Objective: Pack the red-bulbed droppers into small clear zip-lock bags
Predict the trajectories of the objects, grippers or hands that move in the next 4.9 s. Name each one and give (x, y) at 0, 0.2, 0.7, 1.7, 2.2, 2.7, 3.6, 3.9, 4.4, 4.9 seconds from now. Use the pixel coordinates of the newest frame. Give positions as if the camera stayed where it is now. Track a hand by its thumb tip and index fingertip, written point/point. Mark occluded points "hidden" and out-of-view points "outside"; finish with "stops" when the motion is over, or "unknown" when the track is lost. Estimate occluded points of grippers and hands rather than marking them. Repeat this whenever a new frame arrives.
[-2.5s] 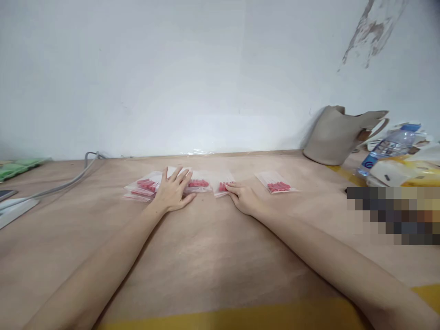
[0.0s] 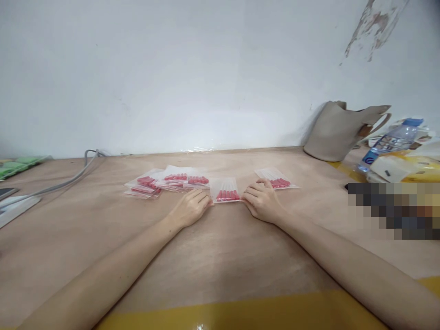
zip-lock bag of red droppers: (226, 190) (226, 192) (244, 179) (272, 179) (272, 179) (272, 179) (272, 179) (272, 179) (272, 179) hidden
zip-lock bag of red droppers: (198, 179) (198, 179) (200, 180) (227, 185) (227, 185) (226, 184) (226, 185) (228, 186) (234, 179) (262, 180)
zip-lock bag of red droppers: (176, 175) (176, 175) (176, 175) (176, 175) (176, 175) (176, 175) (176, 175) (176, 175) (178, 175) (203, 180)
left hand: (213, 201)/(209, 206) (215, 202)/(210, 207) (203, 187)/(205, 179) (225, 203)/(227, 194) (234, 197)/(236, 194) (238, 194)/(235, 197) (213, 193)/(211, 198) (216, 199)/(216, 197) (188, 185)/(189, 173) (209, 186)/(214, 182)
right hand: (243, 197)/(245, 201) (240, 203)/(239, 198) (259, 181)/(252, 182) (242, 193)/(243, 195) (241, 192)/(242, 195) (241, 193)/(243, 195) (243, 192)/(244, 196) (237, 198)/(233, 189) (249, 184)/(235, 179) (275, 189)/(267, 181)

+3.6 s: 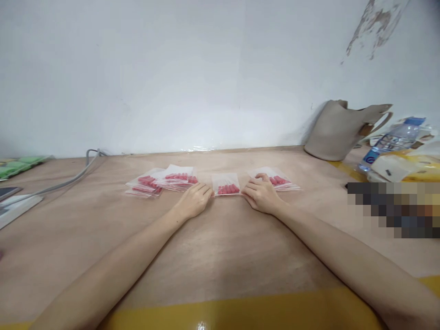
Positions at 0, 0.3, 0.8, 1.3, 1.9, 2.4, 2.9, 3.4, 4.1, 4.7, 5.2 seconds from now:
zip-lock bag of red droppers: (226, 184) (228, 186) (234, 178) (262, 179) (271, 177) (271, 177) (271, 177) (271, 177) (271, 177) (271, 177) hidden
zip-lock bag of red droppers: (178, 174) (178, 174) (179, 175) (203, 179) (226, 184) (225, 184) (223, 183) (224, 185) (223, 185) (232, 182) (265, 181)
zip-lock bag of red droppers: hidden hidden hidden hidden (186, 176) (186, 176) (186, 176) (186, 176) (186, 176) (185, 176) (199, 179)
left hand: (213, 192)/(211, 197) (217, 198)/(216, 196) (189, 184)/(189, 172) (210, 185)/(214, 181) (220, 205)/(224, 190) (220, 202)/(224, 192) (235, 193)/(236, 196) (226, 194)/(225, 197) (213, 195)/(207, 200) (200, 188)/(198, 175) (201, 188)/(204, 183)
right hand: (243, 192)/(244, 195) (237, 197)/(233, 188) (250, 184)/(236, 179) (275, 188)/(268, 180) (239, 193)/(240, 195) (239, 192)/(240, 195) (238, 193)/(239, 194) (241, 192)/(242, 194) (241, 192)/(242, 195) (245, 186)/(234, 183) (280, 189)/(272, 185)

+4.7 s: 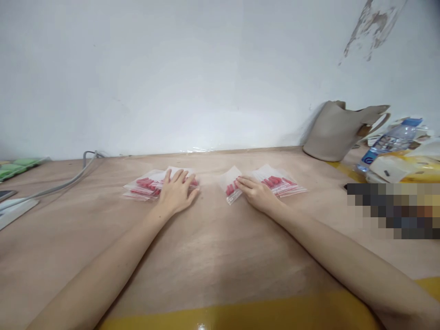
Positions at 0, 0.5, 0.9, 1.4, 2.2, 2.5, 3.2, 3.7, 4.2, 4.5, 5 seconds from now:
zip-lock bag of red droppers: (232, 184) (264, 182) (266, 181) (266, 181) (266, 181) (266, 181) (266, 181) (266, 181) hidden hidden hidden
zip-lock bag of red droppers: (184, 179) (198, 181) (226, 189) (225, 188) (224, 187) (224, 187) (224, 187) (224, 188) (244, 176) (277, 177) (280, 177)
zip-lock bag of red droppers: hidden hidden (175, 179) (175, 179) (175, 179) (175, 179) (175, 179) (175, 179) (176, 180) (177, 179) (218, 188)
left hand: (199, 190)/(197, 177) (200, 191)/(204, 185) (225, 203)/(229, 190) (219, 203)/(224, 194) (233, 197)/(236, 198) (234, 197)/(235, 200) (214, 199)/(213, 201) (211, 198)/(208, 203) (176, 196)/(186, 182) (183, 189)/(189, 185) (222, 208)/(223, 190)
right hand: (244, 188)/(233, 185) (279, 190)/(272, 187) (254, 205)/(253, 194) (242, 199)/(238, 198) (238, 196)/(240, 199) (238, 196)/(239, 198) (240, 195)/(240, 198) (236, 199)/(235, 195) (262, 182)/(252, 180) (291, 182)/(284, 179) (239, 206)/(234, 195)

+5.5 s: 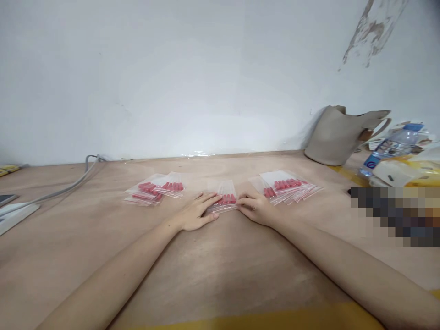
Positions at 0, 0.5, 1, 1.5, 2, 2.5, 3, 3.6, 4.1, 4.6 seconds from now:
zip-lock bag of red droppers: (224, 195) (224, 195) (223, 192) (224, 193) (224, 194) (224, 193) (273, 183) stops
zip-lock bag of red droppers: (172, 185) (172, 185) (172, 185) (172, 185) (172, 185) (172, 185) (180, 185) (222, 195) stops
left hand: (218, 215)/(222, 196) (222, 213)/(226, 198) (235, 204)/(237, 206) (229, 203)/(229, 206) (213, 203)/(209, 209) (198, 197)/(199, 187) (183, 193)/(189, 189) (219, 212)/(220, 197) (221, 212)/(224, 197) (232, 202)/(234, 204)
right hand: (240, 206)/(235, 207) (240, 203)/(240, 205) (239, 203)/(240, 205) (240, 202)/(241, 205) (240, 201)/(241, 204) (237, 200)/(225, 198) (287, 188)/(280, 183) (236, 207)/(229, 201) (237, 202)/(236, 204) (236, 201)/(236, 203)

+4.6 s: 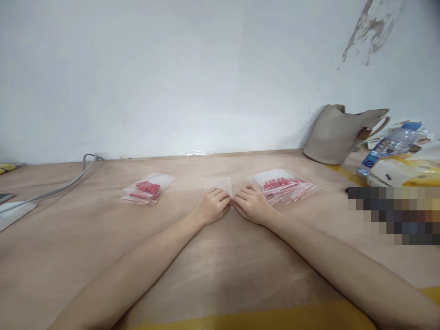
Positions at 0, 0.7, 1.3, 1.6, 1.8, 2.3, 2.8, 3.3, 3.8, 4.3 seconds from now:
zip-lock bag of red droppers: (219, 191) (220, 192) (220, 194) (222, 195) (235, 182) (266, 181) stops
zip-lock bag of red droppers: (151, 185) (151, 185) (151, 185) (151, 185) (147, 186) (161, 185) (211, 192) (213, 193) (215, 200) (216, 196)
left hand: (229, 201)/(232, 203) (219, 203)/(218, 207) (210, 209)/(209, 209) (201, 199)/(202, 193) (178, 187)/(174, 178) (176, 193)/(169, 187) (218, 209)/(215, 188) (211, 198)/(211, 191) (209, 210)/(218, 193) (217, 217)/(223, 200)
right hand: (234, 200)/(234, 202) (235, 200)/(235, 203) (234, 203)/(228, 197) (234, 201)/(220, 198) (251, 190)/(236, 183) (271, 191)/(270, 182) (235, 209)/(228, 195) (226, 218)/(222, 211) (235, 216)/(226, 202) (238, 204)/(231, 203)

